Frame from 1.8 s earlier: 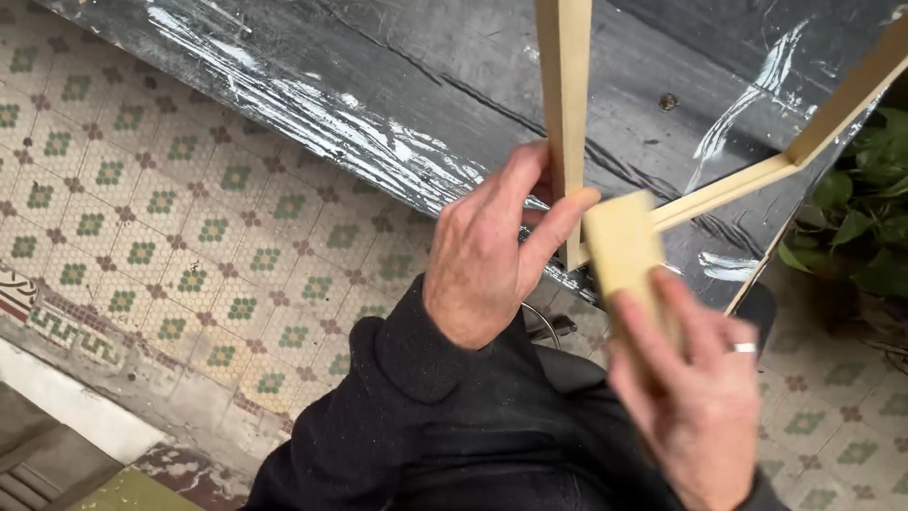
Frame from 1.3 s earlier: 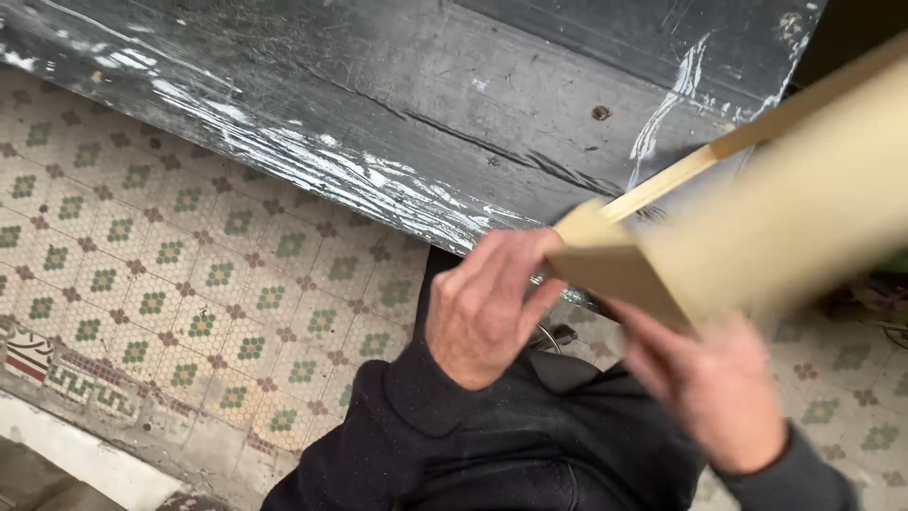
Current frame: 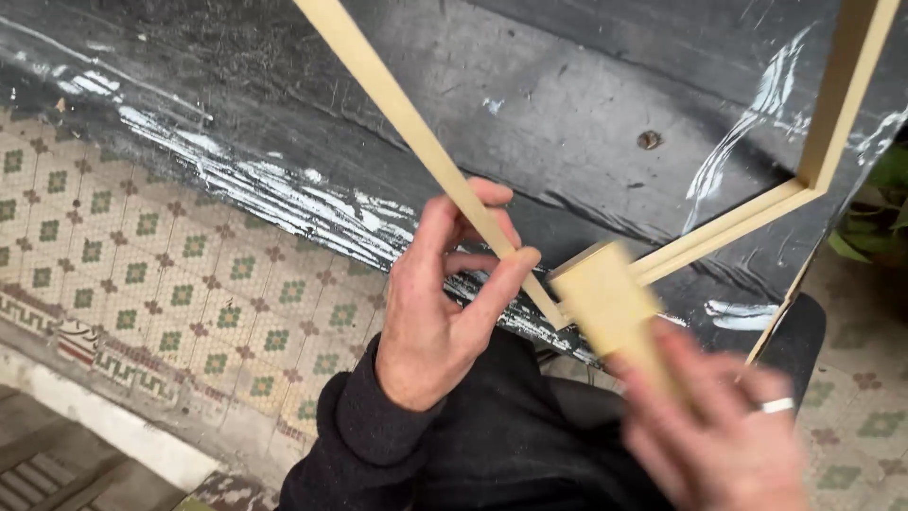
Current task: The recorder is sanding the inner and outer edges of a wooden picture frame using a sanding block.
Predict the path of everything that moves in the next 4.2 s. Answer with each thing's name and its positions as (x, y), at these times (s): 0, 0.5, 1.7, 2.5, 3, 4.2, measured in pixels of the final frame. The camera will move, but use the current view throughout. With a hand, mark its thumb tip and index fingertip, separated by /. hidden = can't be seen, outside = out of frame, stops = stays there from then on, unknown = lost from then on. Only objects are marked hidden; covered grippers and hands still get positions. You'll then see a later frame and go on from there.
wooden picture frame: (624, 121) (552, 58) outside (798, 356) (811, 371) (822, 359)
wooden sanding block: (627, 326) (695, 263) (738, 357) (612, 359) (600, 355) (694, 334)
left hand: (532, 258)/(505, 192) (520, 256)/(493, 190) outside (563, 394)/(551, 359) (565, 401)/(561, 374) (566, 401)/(564, 371)
right hand: (636, 417)/(621, 363) (697, 327)/(730, 313) (695, 401)/(702, 366) (630, 438)/(615, 389) (626, 436)/(615, 390) (693, 421)/(677, 367)

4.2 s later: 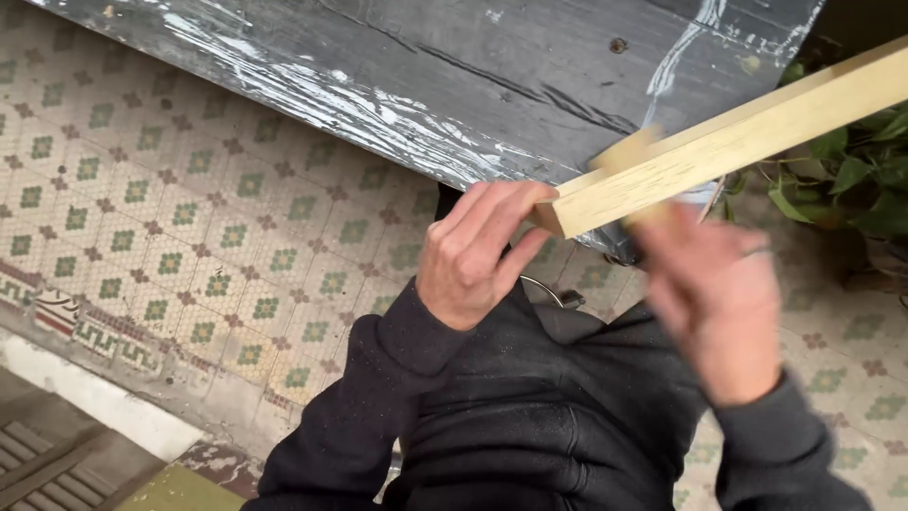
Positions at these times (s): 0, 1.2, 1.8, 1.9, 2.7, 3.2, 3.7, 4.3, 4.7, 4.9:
wooden picture frame: (724, 145) (745, 131) (751, 139) (758, 132) (728, 158) (729, 154) (738, 157) (720, 156) (720, 157) (716, 162)
wooden sanding block: (645, 192) (709, 133) (760, 102) (627, 149) (716, 130) (729, 126) (661, 217) (771, 178) (800, 94) (838, 95)
left hand: (544, 228)/(543, 184) (544, 222)/(548, 187) (554, 229)/(546, 191) (559, 215)/(551, 184) (544, 225)/(537, 195) (550, 218)/(544, 189) (551, 217)/(548, 189) (549, 214)/(538, 193) (553, 228)/(553, 190) (548, 228)/(539, 196)
right hand: (645, 270)/(631, 215) (671, 232)/(659, 183) (702, 222)/(700, 180) (667, 248)/(662, 199) (710, 244)/(683, 193) (744, 224)/(715, 183) (712, 226)/(691, 190) (783, 216)/(747, 157) (785, 204)/(756, 144) (817, 181)/(802, 119)

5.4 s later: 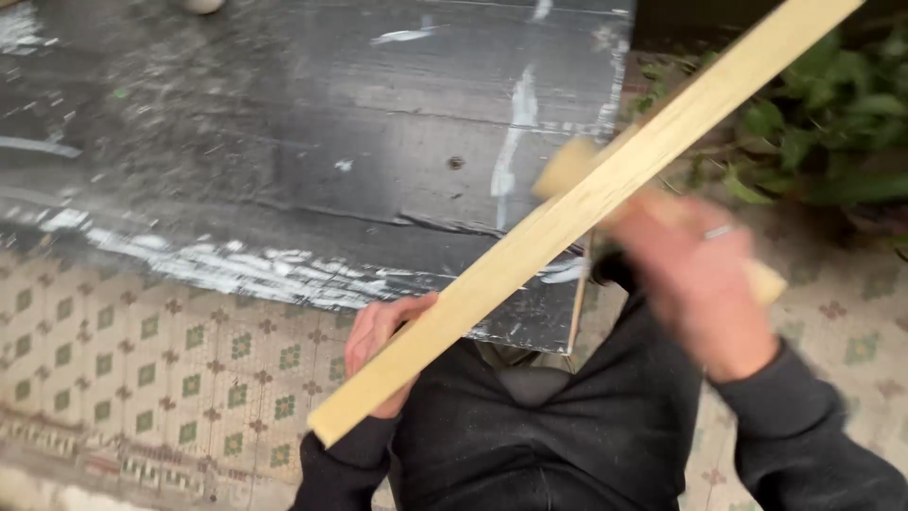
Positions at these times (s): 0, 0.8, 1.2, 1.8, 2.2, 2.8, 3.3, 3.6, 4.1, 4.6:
wooden picture frame: (560, 223) (468, 160) (468, 156) (464, 156) (462, 153) (466, 164) (468, 172) (461, 170) (449, 192) (447, 196)
wooden sanding block: (638, 202) (637, 169) (606, 160) (591, 192) (605, 177) (576, 201) (479, 287) (470, 300) (487, 250) (473, 301)
left hand: (437, 326)/(421, 299) (405, 329)/(395, 327) (404, 330)/(397, 330) (405, 322)/(396, 326) (403, 327)/(407, 311) (401, 327)/(405, 311) (408, 324)/(396, 300) (409, 319)/(385, 283) (403, 318)/(360, 255) (401, 318)/(370, 262)
right hand: (647, 247)/(603, 201) (650, 224)/(615, 187) (635, 237)/(600, 197) (637, 236)/(601, 197) (629, 235)/(596, 198) (594, 276)/(550, 242) (563, 331)/(496, 290) (535, 340)/(482, 302) (517, 328)/(480, 298) (495, 357)/(466, 329)

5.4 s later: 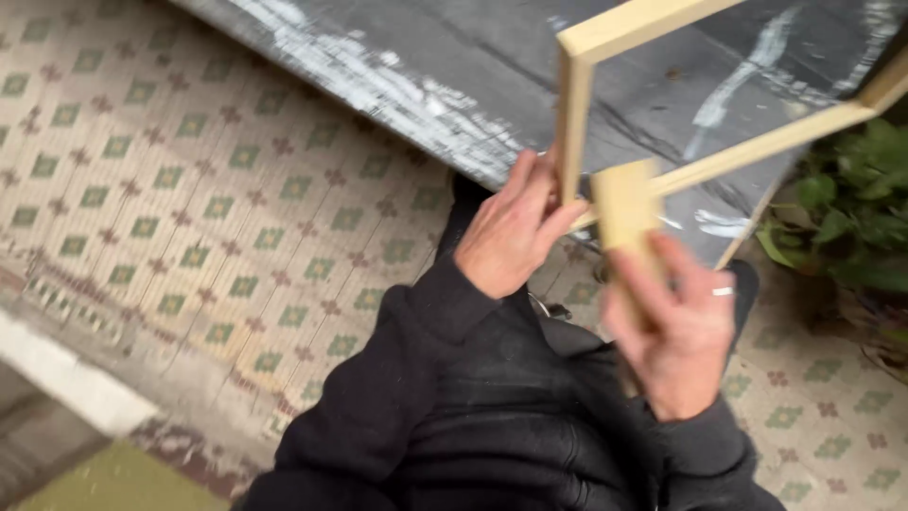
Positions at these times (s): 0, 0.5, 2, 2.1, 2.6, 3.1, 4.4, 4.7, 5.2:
wooden picture frame: (731, 85) (707, 72) (715, 49) (705, 58) (658, 64) (727, 15) (875, 157) (887, 157) (890, 172)
wooden sanding block: (631, 241) (614, 240) (644, 223) (793, 141) (752, 184) (877, 194) (699, 216) (711, 172) (709, 235)
left hand: (581, 204)/(567, 137) (574, 197)/(563, 160) (560, 204)/(548, 134) (558, 199)/(557, 155) (541, 207)/(551, 200) (522, 111)/(519, 59) (637, 221)/(642, 177) (636, 218)/(643, 175) (642, 221)/(650, 178)
right hand: (609, 287)/(620, 247) (613, 298)/(614, 258) (673, 296)/(666, 240) (734, 254)/(734, 210) (770, 240)/(777, 181) (829, 284)/(894, 236) (669, 284)/(673, 225) (686, 275)/(691, 214) (669, 301)/(675, 239)

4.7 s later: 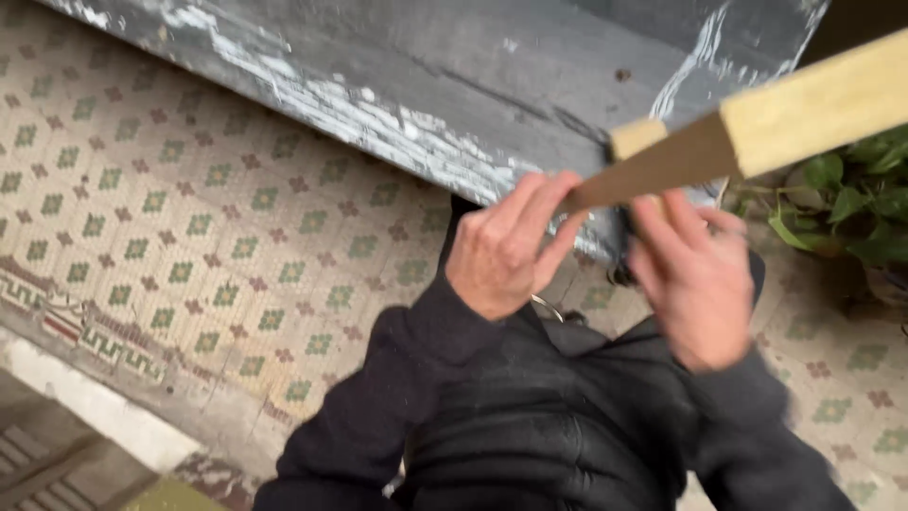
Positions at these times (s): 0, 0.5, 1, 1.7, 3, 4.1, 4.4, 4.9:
wooden picture frame: (759, 131) (762, 143) (764, 140) (774, 132) (771, 125) outside outside outside
wooden sanding block: (645, 163) (650, 220) (620, 222) (701, 115) (728, 201) (749, 174) (748, 176) (750, 166)
left hand: (570, 210)/(566, 172) (574, 212)/(568, 173) (576, 212)/(574, 175) (557, 229)/(557, 187) (547, 232)/(558, 200) (537, 161)/(538, 127) (538, 152)/(535, 122) (533, 144)/(530, 111)
right hand: (641, 259)/(631, 202) (627, 285)/(616, 226) (619, 293)/(605, 229) (699, 246)/(689, 190) (692, 260)/(685, 196) (711, 237)/(698, 175) (723, 229)/(716, 170) (722, 224)/(719, 171)

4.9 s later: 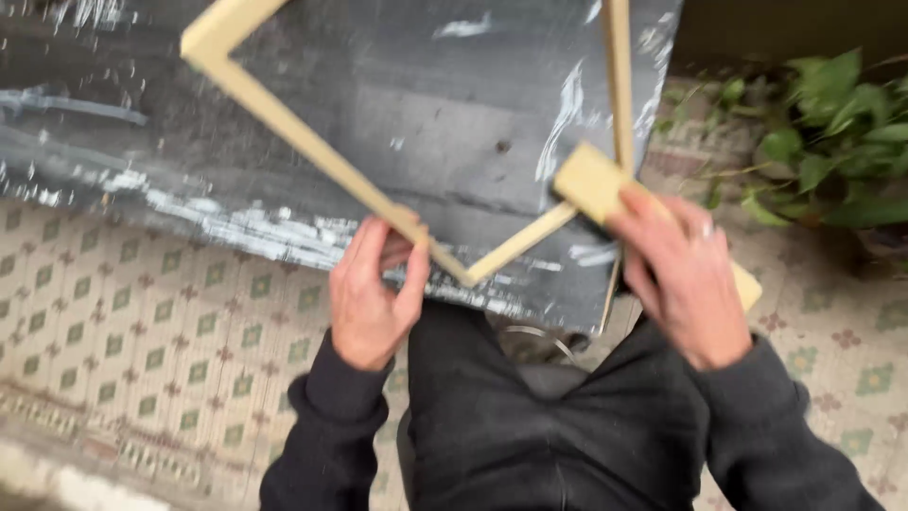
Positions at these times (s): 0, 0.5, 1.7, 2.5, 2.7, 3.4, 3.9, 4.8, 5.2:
wooden picture frame: (440, 92) (438, 102) (479, 143) (491, 161) (482, 163) (481, 139) stops
wooden sanding block: (631, 210) (633, 215) (529, 232) (538, 249) (515, 277) (535, 262) (552, 259) (532, 244) (512, 280)
left hand: (417, 240)/(405, 214) (418, 244)/(410, 218) (422, 248)/(405, 221) (428, 246)/(405, 213) (430, 244)/(408, 210) (435, 243)/(411, 209) (436, 245)/(408, 208) (439, 249)/(411, 209) (434, 236)/(409, 195)
right hand: (626, 265)/(601, 223) (631, 268)/(606, 229) (576, 297)/(543, 243) (545, 317)/(533, 276) (523, 337)/(502, 293) (563, 316)/(544, 272) (554, 342)/(528, 297) (546, 305)/(532, 258) (511, 323)/(499, 281)

